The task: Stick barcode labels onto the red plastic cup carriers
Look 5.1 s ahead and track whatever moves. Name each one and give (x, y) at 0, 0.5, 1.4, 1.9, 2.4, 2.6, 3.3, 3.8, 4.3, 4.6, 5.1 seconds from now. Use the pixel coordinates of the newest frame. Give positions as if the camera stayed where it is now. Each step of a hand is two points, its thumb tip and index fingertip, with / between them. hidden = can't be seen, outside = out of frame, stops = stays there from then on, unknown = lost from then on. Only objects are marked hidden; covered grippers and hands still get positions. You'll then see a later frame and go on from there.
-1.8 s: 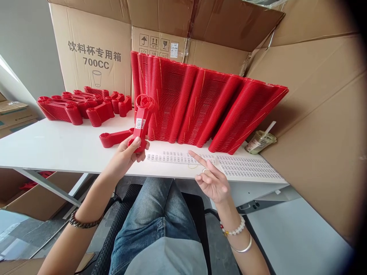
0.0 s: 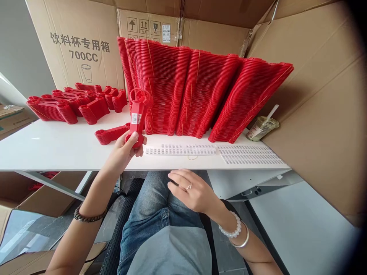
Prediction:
bunch of red plastic cup carriers: (137, 118) (139, 119) (142, 121) (140, 120) (142, 132) (136, 134) stops
left hand: (139, 131)/(143, 139) (140, 132)/(144, 139) (143, 133)/(147, 138) (143, 132)/(147, 137) (150, 132)/(152, 140) (144, 138)/(146, 145) (142, 139)/(144, 146) stops
right hand: (174, 184)/(167, 187) (172, 186)/(162, 184) (171, 182)/(158, 178) (170, 178)/(161, 177) (171, 141)/(164, 140) (164, 142)/(160, 144) (161, 144)/(157, 146) (163, 145)/(157, 135) (163, 149)/(154, 131) (166, 141)/(164, 120) (164, 146)/(152, 128)

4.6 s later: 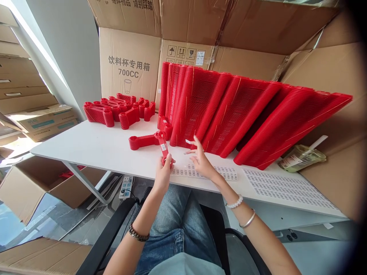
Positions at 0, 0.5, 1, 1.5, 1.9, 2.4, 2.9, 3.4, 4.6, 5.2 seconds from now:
bunch of red plastic cup carriers: (163, 147) (164, 147) (164, 148) (178, 148) (187, 153) (209, 180) (210, 180) (211, 182) (205, 182) (204, 184)
white barcode label: hidden hidden hidden hidden hidden (250, 161) (249, 165) (250, 166) (272, 170) (277, 167)
white barcode label: hidden hidden (181, 145) (241, 156) (256, 154) (259, 153) (257, 155) (255, 156) (277, 162) (323, 160)
left hand: (171, 153)/(170, 158) (171, 153)/(171, 158) (171, 153)/(170, 158) (185, 158)/(182, 159) (191, 163)/(189, 165) (206, 195)/(200, 192) (201, 193)/(197, 190) (200, 192)/(197, 190) (199, 192)/(198, 191) (208, 198)/(204, 203)
right hand: (192, 156)/(194, 136) (189, 161)/(181, 142) (192, 165)/(180, 146) (231, 182)/(243, 164) (245, 183)/(257, 161) (236, 173)/(256, 157) (238, 173)/(256, 159) (239, 175)/(254, 159) (245, 177)/(283, 161) (269, 194)/(316, 163)

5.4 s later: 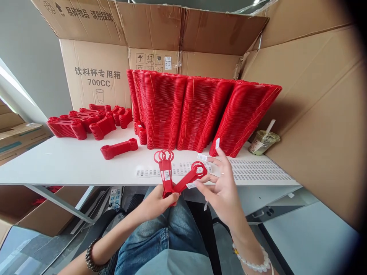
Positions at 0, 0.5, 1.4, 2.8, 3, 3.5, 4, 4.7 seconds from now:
bunch of red plastic cup carriers: (175, 180) (177, 182) (177, 182) (177, 182) (176, 182) (172, 179) (167, 175) (169, 175)
white barcode label: (192, 185) (189, 186) (188, 186) (187, 185) (186, 185) (183, 181) (181, 179) (179, 177)
white barcode label: (202, 157) (196, 162) (196, 162) (194, 162) (194, 162) hidden hidden (218, 159)
white barcode label: (217, 143) (200, 150) (198, 152) (195, 155) (195, 155) hidden hidden (234, 145)
left hand: (179, 192)/(177, 197) (181, 198)/(177, 203) (182, 198)/(179, 203) (182, 197)/(177, 204) (182, 197)/(177, 204) (179, 193)/(175, 199) (175, 188)/(170, 195) (172, 191)/(169, 195)
right hand: (195, 178)/(217, 147) (191, 178)/(201, 155) (190, 179)/(200, 157) (189, 178)/(195, 159) (190, 178)/(195, 159) (191, 180)/(189, 162) (183, 189)/(184, 167) (204, 166)/(231, 149)

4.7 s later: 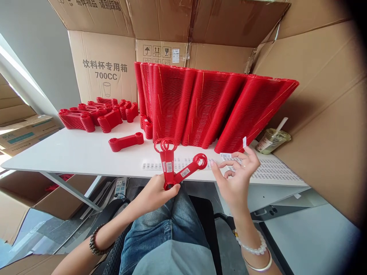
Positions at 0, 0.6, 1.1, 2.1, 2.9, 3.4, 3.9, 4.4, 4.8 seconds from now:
bunch of red plastic cup carriers: (175, 170) (195, 191) (181, 175) (180, 174) (180, 174) (178, 172) (182, 174) (190, 184) (184, 178)
white barcode label: (226, 156) (225, 156) (205, 152) (201, 153) (210, 147) (219, 148) (228, 149) (225, 151) (198, 182)
white barcode label: (244, 142) (234, 141) (208, 142) (201, 146) (219, 146) (227, 145) (231, 145) (228, 146) (221, 149)
left hand: (178, 185)/(175, 189) (186, 207)/(180, 208) (189, 189)/(185, 195) (187, 188)/(183, 196) (187, 191)/(181, 198) (183, 189)/(181, 191) (183, 191)/(178, 195) (189, 205)/(185, 207) (190, 193)/(189, 198)
right hand: (211, 162)/(240, 146) (210, 169)/(235, 146) (199, 174)/(209, 147) (196, 174)/(201, 151) (197, 168)/(208, 150) (214, 160)/(224, 145) (212, 163)/(224, 147) (221, 164)/(230, 151) (202, 175)/(202, 168)

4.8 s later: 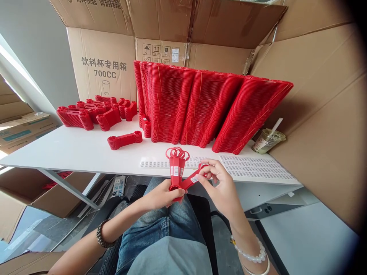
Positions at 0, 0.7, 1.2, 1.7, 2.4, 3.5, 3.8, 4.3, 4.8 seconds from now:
white barcode label: (194, 179) (192, 179) (191, 179) (191, 178) (190, 177) (189, 173) (190, 177) hidden hidden
white barcode label: (217, 147) (207, 150) (205, 150) hidden hidden (221, 148) (228, 140) (208, 160) (190, 177)
left hand: (186, 190)/(186, 195) (186, 188)/(186, 194) (186, 187)/(185, 194) (184, 186)/(181, 197) (184, 188)/(184, 193) (183, 185)/(182, 190) (184, 193)/(177, 196) (183, 185)/(185, 190) (183, 185)/(185, 191)
right hand: (199, 172)/(199, 166) (196, 173)/(206, 154) (195, 174)/(204, 153) (195, 173)/(202, 154) (195, 172)/(200, 154) (206, 159)/(220, 144) (210, 160)/(227, 144) (197, 168)/(199, 175) (192, 170)/(195, 176)

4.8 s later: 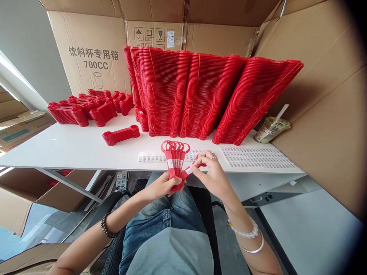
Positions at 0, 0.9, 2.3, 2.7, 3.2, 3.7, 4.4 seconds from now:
bunch of red plastic cup carriers: (178, 166) (178, 166) (177, 164) (178, 165) (180, 166) (157, 146) (149, 139)
white barcode label: (189, 170) (188, 170) (187, 169) (185, 168) (191, 163) hidden hidden
left hand: (182, 179)/(185, 184) (182, 180)/(184, 184) (182, 177)/(183, 182) (182, 180)/(183, 183) (182, 183)/(184, 187) (166, 163)/(165, 170) (160, 142)/(162, 145)
right hand: (191, 164)/(194, 170) (191, 164)/(194, 170) (187, 164)/(195, 145) (190, 165)/(194, 141) (190, 165)/(195, 140) (197, 148)/(195, 140) (176, 143)/(172, 139)

